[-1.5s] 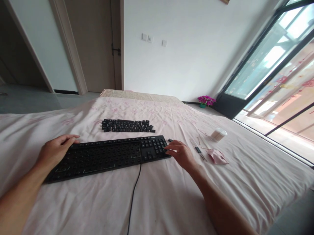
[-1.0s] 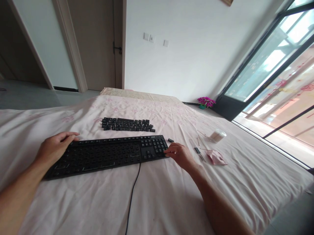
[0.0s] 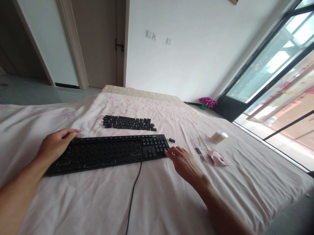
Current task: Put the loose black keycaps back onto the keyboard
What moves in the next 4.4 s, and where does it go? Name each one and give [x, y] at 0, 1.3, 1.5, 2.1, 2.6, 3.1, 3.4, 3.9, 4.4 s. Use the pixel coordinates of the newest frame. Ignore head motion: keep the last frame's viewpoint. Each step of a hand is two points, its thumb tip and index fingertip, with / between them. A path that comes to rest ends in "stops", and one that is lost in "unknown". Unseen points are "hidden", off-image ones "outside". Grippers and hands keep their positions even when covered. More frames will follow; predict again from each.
right hand: [172, 156]/[165, 154] [169, 155]/[166, 154] [169, 155]/[165, 154] [170, 157]/[165, 155] [175, 159]/[164, 152] [176, 142]/[173, 139] [174, 141]/[172, 140] [173, 142]/[170, 139] [172, 142]/[169, 140]

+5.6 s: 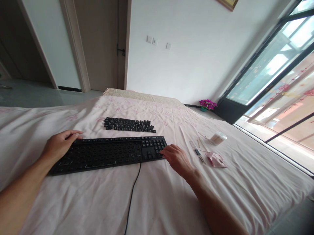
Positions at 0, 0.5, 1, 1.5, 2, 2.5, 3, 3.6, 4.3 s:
left hand: [79, 134]/[81, 133] [79, 134]/[81, 133] [79, 134]/[81, 133] [79, 134]/[81, 133] [79, 135]/[80, 133] [79, 135]/[80, 133] [79, 134]/[81, 133] [79, 130]/[87, 124] [104, 143]/[107, 136]
right hand: [163, 156]/[160, 154] [162, 155]/[159, 155] [162, 156]/[159, 156] [163, 156]/[160, 158] [167, 160]/[160, 155] [168, 160]/[159, 156] [171, 157]/[160, 153] [175, 147]/[172, 141] [161, 152]/[163, 141]

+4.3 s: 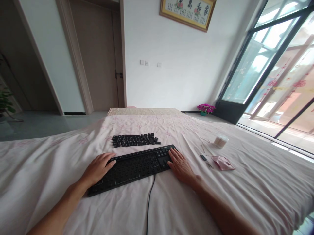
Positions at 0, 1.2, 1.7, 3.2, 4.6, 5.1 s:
small black keycap: hidden hidden hidden [111, 135] [109, 135] [103, 147]
left hand: [115, 161]/[117, 154] [119, 163]/[122, 153] [113, 149]/[120, 146] [105, 154]/[110, 152] [103, 150]/[108, 149] [102, 147]/[106, 152]
right hand: [168, 162]/[168, 151] [164, 167]/[160, 154] [167, 163]/[164, 152] [129, 131]/[127, 131] [110, 133]/[109, 134] [105, 147]/[99, 144]

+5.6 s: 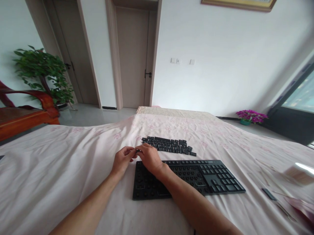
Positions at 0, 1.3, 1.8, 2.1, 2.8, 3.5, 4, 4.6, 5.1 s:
small black keycap: [137, 151] [145, 133] [144, 135] stops
small black keycap: [146, 147] [146, 147] [146, 147] [146, 147] [144, 147] [143, 151] [136, 164] stops
right hand: [138, 152]/[134, 150] [147, 132]/[145, 132] [146, 133]/[144, 133] [147, 140]/[145, 140] [144, 148]/[143, 148] [144, 152]/[141, 150] [137, 169]/[135, 167] [138, 169]/[140, 172] [142, 172]/[137, 172]

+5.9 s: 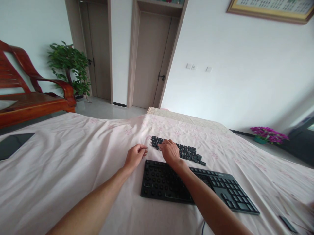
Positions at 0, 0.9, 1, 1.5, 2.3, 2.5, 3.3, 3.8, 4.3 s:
small black keycap: [158, 148] [158, 149] [156, 151] [154, 153] [153, 166] stops
left hand: [145, 149]/[147, 149] [145, 149]/[147, 148] [145, 149]/[147, 148] [145, 149]/[147, 148] [147, 154]/[150, 155] [147, 154]/[150, 154] stops
right hand: [161, 147]/[159, 148] [159, 149]/[157, 150] [158, 150]/[156, 149] [155, 153]/[154, 152] [154, 166]/[151, 164] [153, 167]/[151, 167] [153, 168]/[153, 170] stops

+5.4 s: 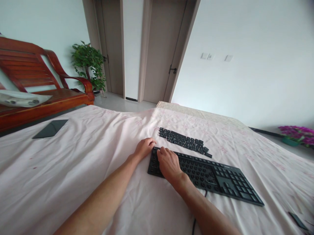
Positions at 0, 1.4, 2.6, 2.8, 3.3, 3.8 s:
black wired keyboard: [198, 172] [191, 171] stops
right hand: [162, 156]/[159, 155] [243, 172]/[245, 170] [244, 173]/[242, 170] stops

